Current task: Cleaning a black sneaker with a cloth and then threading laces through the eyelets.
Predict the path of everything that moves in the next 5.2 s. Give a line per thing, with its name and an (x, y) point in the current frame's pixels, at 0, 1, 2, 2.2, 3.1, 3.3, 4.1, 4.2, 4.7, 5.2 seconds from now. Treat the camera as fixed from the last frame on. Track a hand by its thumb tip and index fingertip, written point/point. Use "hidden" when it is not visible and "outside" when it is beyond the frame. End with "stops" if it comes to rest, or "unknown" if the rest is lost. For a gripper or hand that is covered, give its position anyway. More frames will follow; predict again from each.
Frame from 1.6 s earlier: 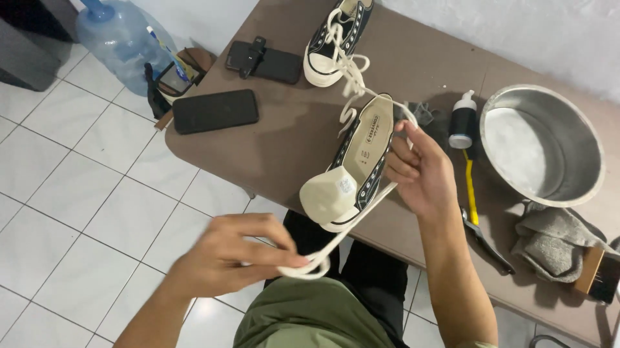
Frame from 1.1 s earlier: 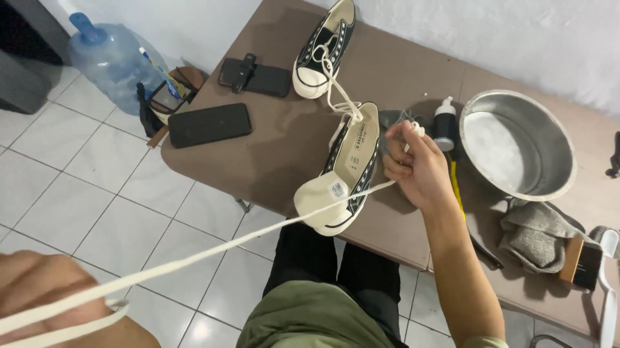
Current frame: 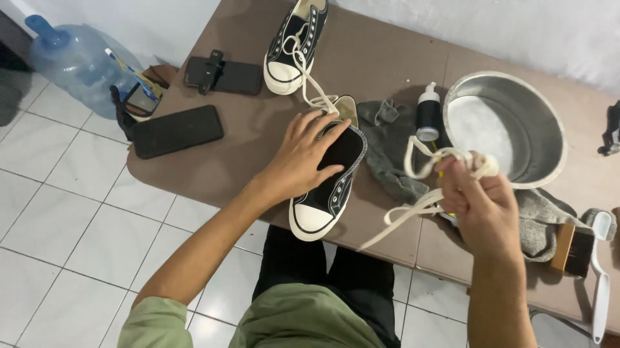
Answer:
white shoelace: (444, 174) (340, 164) (278, 153) (278, 149) (280, 162) (275, 162) (284, 157) stops
left hand: (341, 166)/(346, 124) (275, 97)/(289, 115) (321, 199)/(324, 191) (326, 202)/(328, 196) (291, 176)/(292, 153) (245, 173)/(249, 156) (290, 194)/(288, 177) stops
right hand: (453, 166)/(435, 173) (529, 176)/(505, 194) (350, 206)/(345, 200) (342, 206)/(340, 203) (323, 190)/(322, 187) (364, 175)/(358, 171) (316, 199)/(313, 196) (314, 199)/(310, 194) (309, 196)/(309, 186) (310, 197)/(309, 187)

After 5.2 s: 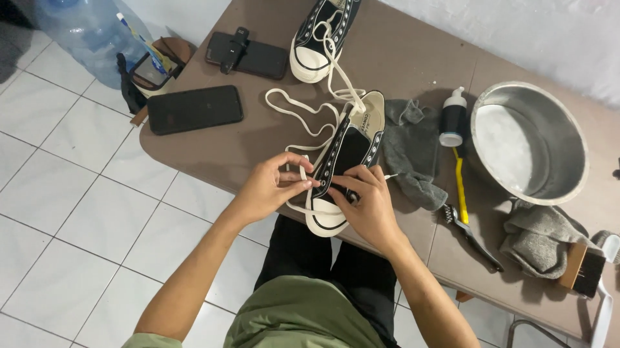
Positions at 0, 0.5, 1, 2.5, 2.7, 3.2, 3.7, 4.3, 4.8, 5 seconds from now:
black canvas sneaker with white toe cap: (347, 162) (349, 162) (352, 163) (354, 167) (354, 167) (354, 167) (355, 171) (347, 199) (359, 170) (358, 170)
white shoelace: (310, 143) (311, 142) (320, 137) (332, 120) (332, 121) (336, 157) (451, 104) (398, 114) (448, 94) (438, 103)
left hand: (309, 187)/(311, 169) (315, 183)/(316, 166) (348, 184)/(347, 168) (379, 167)/(385, 158) (378, 170)/(380, 160) (353, 229)/(351, 156) (373, 185)/(376, 175) (411, 141)/(409, 134) (350, 205)/(344, 162) (340, 197)/(340, 184)
right hand: (332, 190)/(331, 180) (330, 189)/(331, 181) (371, 171)/(369, 168) (370, 169)/(364, 178) (366, 172)/(364, 183) (410, 135)/(402, 151) outside/(619, 12) (380, 130)/(385, 115) outside/(520, 22) (537, 4)/(500, 37)

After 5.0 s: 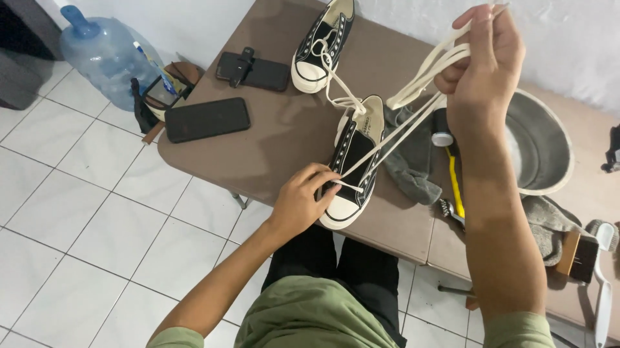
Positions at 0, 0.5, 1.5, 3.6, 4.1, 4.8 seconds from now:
white shoelace: (418, 97) (407, 117) (439, 118) (462, 101) (446, 98) (385, 138)
left hand: (339, 190)/(339, 178) (348, 197)/(347, 175) (356, 179)/(354, 181) unknown
right hand: (484, 9)/(460, 37) (443, 52)/(427, 73) (493, 53)/(468, 72) (606, 11)/(568, 49) (478, 74)/(469, 75) (385, 132)/(375, 143)

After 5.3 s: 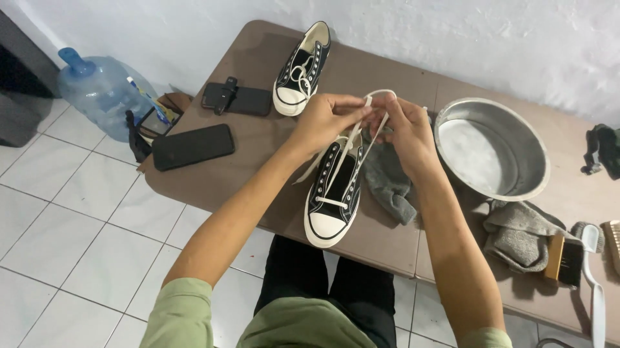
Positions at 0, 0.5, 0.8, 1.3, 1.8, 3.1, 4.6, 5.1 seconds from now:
white shoelace: (360, 130) (381, 105) (380, 102) (381, 79) (407, 46) (412, 48) (334, 176) (333, 183)
left hand: (370, 110)/(370, 100) (418, 49)/(415, 30) (419, 35)/(417, 17) (430, 5)/outside outside outside (154, 41)/(148, 12) (367, 205)/(379, 196)
right hand: (387, 94)/(366, 110) (413, 50)/(391, 65) (415, 38)/(396, 48) (420, 10)/(396, 23) outside (406, 62)/(389, 86) unknown

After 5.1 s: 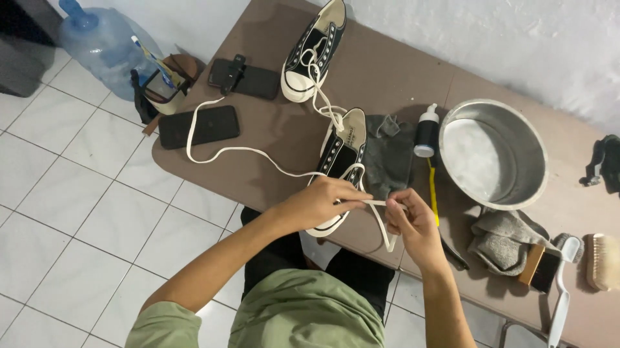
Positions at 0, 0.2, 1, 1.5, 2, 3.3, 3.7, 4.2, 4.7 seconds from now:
white shoelace: (334, 179) (338, 177) (326, 191) (333, 178) (331, 189) (342, 185) (331, 182) (338, 181) (329, 185)
left hand: (363, 205)/(375, 198) (358, 200)/(364, 197) (342, 185)/(343, 179) (294, 115)/(293, 117) (326, 182)/(322, 178) (320, 190)/(324, 176) (321, 183)/(329, 181) (301, 153)/(310, 145) (304, 153)/(307, 147)
right hand: (391, 203)/(385, 203) (373, 203)/(372, 195) (352, 197)/(353, 192) (354, 191)/(347, 179) (350, 197)/(355, 194) (434, 159)/(439, 168) (331, 196)/(335, 188) (404, 252)/(367, 240) (337, 191)/(335, 187)

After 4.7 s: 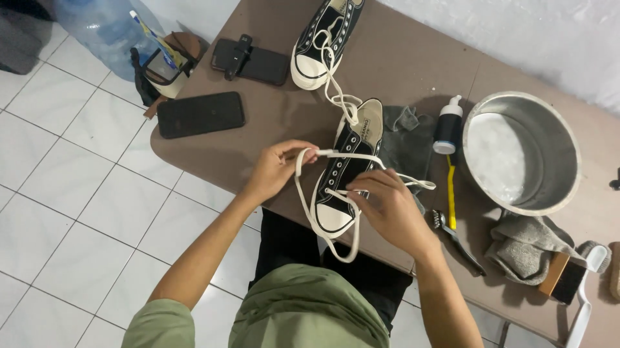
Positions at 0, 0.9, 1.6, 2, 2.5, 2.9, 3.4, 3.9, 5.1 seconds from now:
black canvas sneaker with white toe cap: (350, 167) (349, 169) (373, 177) (360, 175) (355, 174) (359, 176) stops
white shoelace: (339, 189) (335, 186) (380, 194) (365, 200) (358, 204) (388, 195) (389, 196) (381, 200) (388, 201)
left hand: (313, 153)/(316, 146) (323, 177)/(321, 172) (328, 205)/(340, 193) (330, 232)/(346, 231) (336, 216)/(341, 207) (354, 220)/(359, 190) (347, 208)/(354, 191) (363, 210)/(358, 204) (360, 194)/(364, 178)
right hand: (350, 198)/(347, 192) (339, 188)/(339, 182) (580, 163)/(578, 185) (360, 201)/(358, 190) (368, 187)/(365, 194) (522, 172)/(498, 191) (455, 189)/(453, 189) (376, 208)/(378, 203) (404, 192)/(405, 185)

